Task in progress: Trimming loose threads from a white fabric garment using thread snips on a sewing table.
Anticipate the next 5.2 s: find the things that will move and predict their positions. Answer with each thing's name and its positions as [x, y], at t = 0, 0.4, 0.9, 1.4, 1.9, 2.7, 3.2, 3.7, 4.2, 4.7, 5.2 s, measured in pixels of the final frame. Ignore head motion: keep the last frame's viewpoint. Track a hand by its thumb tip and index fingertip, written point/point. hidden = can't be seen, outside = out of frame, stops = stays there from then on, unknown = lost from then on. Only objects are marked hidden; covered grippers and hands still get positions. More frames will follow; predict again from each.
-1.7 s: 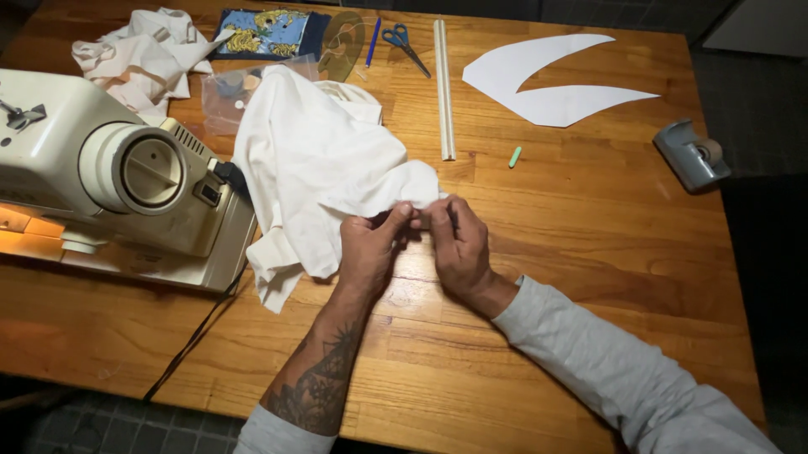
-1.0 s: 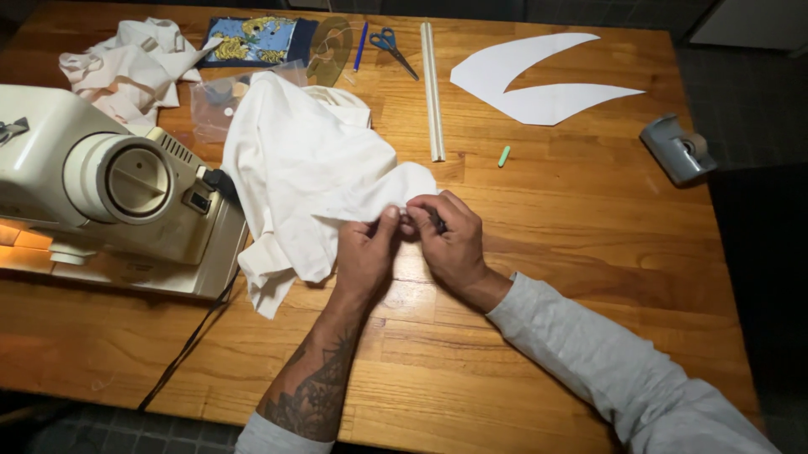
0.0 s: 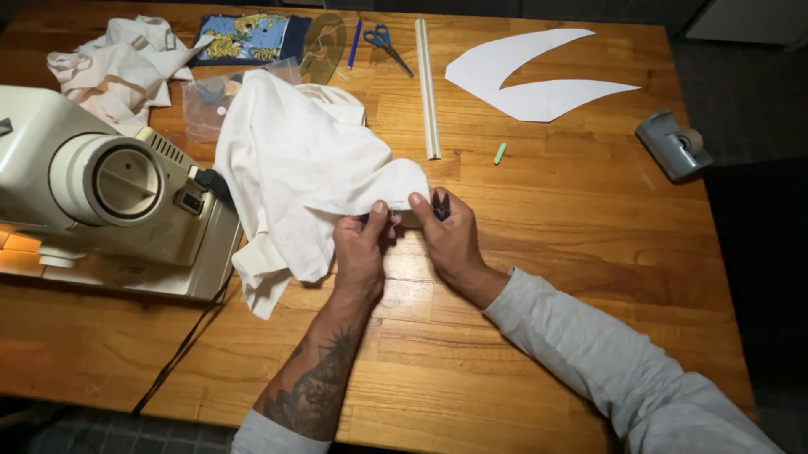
blue-handled thread snips: [441, 206] [439, 202] [407, 221] [395, 216] [399, 213] [401, 218] [399, 214] [414, 214] [428, 215] [416, 223] [423, 214]
left hand: [384, 201]/[390, 211] [378, 204]/[387, 204] [373, 198]/[386, 195] [382, 194]/[399, 202] [384, 200]/[401, 225] [383, 192]/[396, 222] [386, 195]/[407, 228] [382, 199]/[391, 211] [398, 203]/[395, 237] [373, 199]/[386, 219] [370, 214]/[360, 213]
right hand: [412, 196]/[418, 215] [419, 192]/[422, 208] [393, 220]/[394, 220] [395, 220]/[392, 237] [403, 207]/[393, 240] [404, 202]/[397, 239] [403, 203]/[398, 238] [402, 209]/[414, 221] [400, 211]/[400, 206] [390, 224]/[408, 209] [406, 209]/[404, 216]

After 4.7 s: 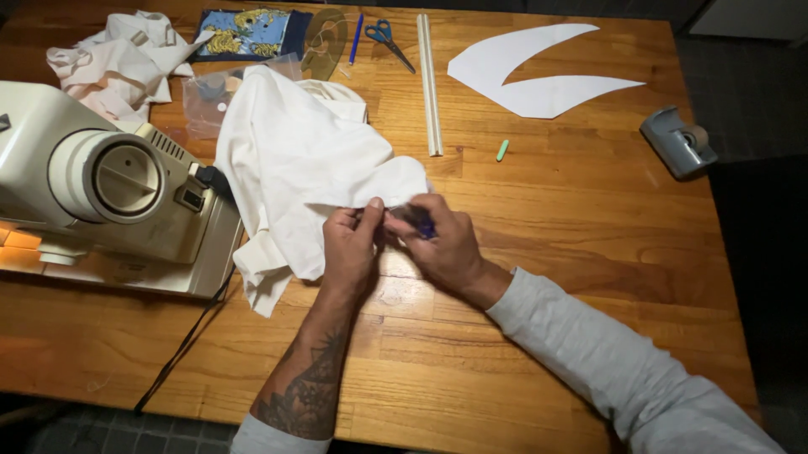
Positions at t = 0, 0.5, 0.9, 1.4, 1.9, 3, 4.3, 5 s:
blue-handled thread snips: [418, 221] [424, 211] [433, 209] [433, 202] [449, 207] [428, 237] [433, 222] [423, 240]
left hand: [374, 197]/[388, 217] [371, 211]/[362, 211] [391, 213]/[391, 213] [393, 215]/[402, 217] [392, 215]/[399, 216] [401, 228]/[390, 240] [360, 195]/[346, 192] [392, 216]/[373, 184]
right hand: [391, 222]/[409, 206] [408, 207]/[405, 214] [415, 199]/[416, 219] [411, 195]/[412, 205] [428, 191]/[428, 204] [401, 224]/[397, 219] [409, 215]/[407, 209] [397, 245]/[400, 232]

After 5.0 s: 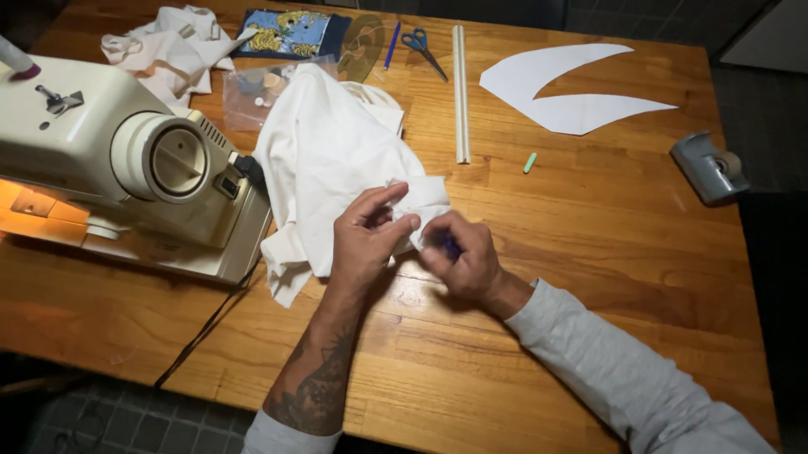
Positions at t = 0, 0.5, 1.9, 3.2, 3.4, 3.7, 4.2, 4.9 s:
white fabric garment: [338, 166] [338, 167] [347, 185] stops
blue-handled thread snips: [447, 245] [425, 218] [440, 249] stops
left hand: [418, 219]/[401, 186] [412, 227]/[401, 184] [428, 278]/[440, 237] stops
right hand: [421, 248]/[425, 235] [413, 224]/[418, 204] [445, 248]/[446, 240] [440, 249]/[441, 240] [439, 249]/[442, 242] [440, 246]/[443, 241] [439, 250]/[446, 243] [439, 247]/[439, 241]

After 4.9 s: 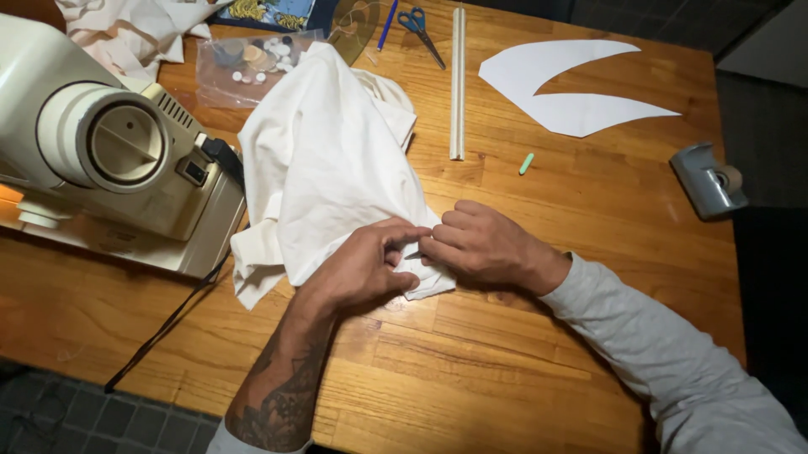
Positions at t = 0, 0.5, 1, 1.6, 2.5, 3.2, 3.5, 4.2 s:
blue-handled thread snips: [420, 255] [423, 254] [427, 252] [423, 255] [427, 255] [433, 238] [449, 231] [446, 254]
left hand: [415, 283]/[428, 233] [414, 283]/[428, 231] [414, 283]/[429, 232] [415, 284]/[430, 232] [416, 284]/[430, 232] [415, 279]/[420, 222] [395, 211]/[389, 165] [395, 208]/[385, 179]
right hand: [426, 251]/[426, 244] [432, 251]/[428, 245] [434, 251]/[431, 243] [432, 253]/[429, 248] [431, 258]/[435, 248] [433, 246]/[434, 234] [417, 248]/[444, 226] [442, 239]/[433, 227]

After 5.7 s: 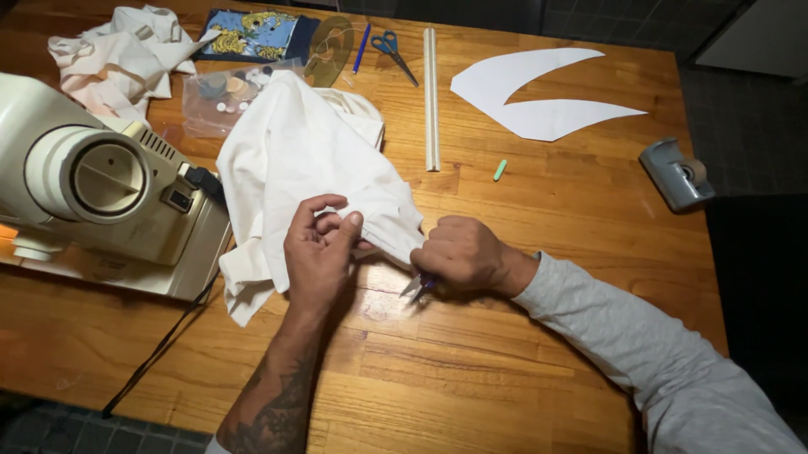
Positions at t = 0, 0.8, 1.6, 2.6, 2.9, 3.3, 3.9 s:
blue-handled thread snips: [420, 285] [415, 228] [394, 240] [395, 241] [395, 243] [421, 224] [428, 227]
left hand: [353, 216]/[341, 203] [392, 233]/[370, 195] [396, 263]/[389, 219] [394, 265]/[390, 220] [398, 267]/[392, 220] [395, 254]/[382, 206] [382, 233]/[378, 205]
right hand: [418, 280]/[408, 257] [409, 242]/[407, 215] [408, 238]/[393, 225] [407, 241]/[396, 228] [409, 245]/[395, 230] [413, 233]/[414, 202] [417, 224]/[415, 217]

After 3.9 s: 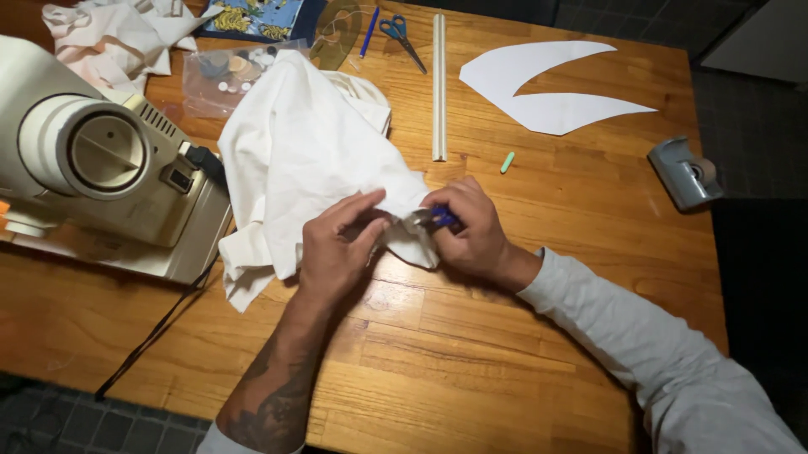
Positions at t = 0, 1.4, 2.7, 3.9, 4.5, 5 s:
white fabric garment: [314, 175] [320, 185] [430, 203] [467, 109] [392, 278] [373, 292]
blue-handled thread snips: [434, 218] [496, 160] [591, 114] outside [562, 402] outside
left hand: [387, 223]/[384, 193] [379, 220]/[369, 205] [471, 179]/[489, 144] [118, 78]/[75, 37] [332, 250]/[329, 237] [325, 252]/[327, 238]
right hand: [423, 214]/[422, 207] [467, 160]/[479, 188] [558, 136]/[574, 182] outside [562, 403]/[578, 388] outside

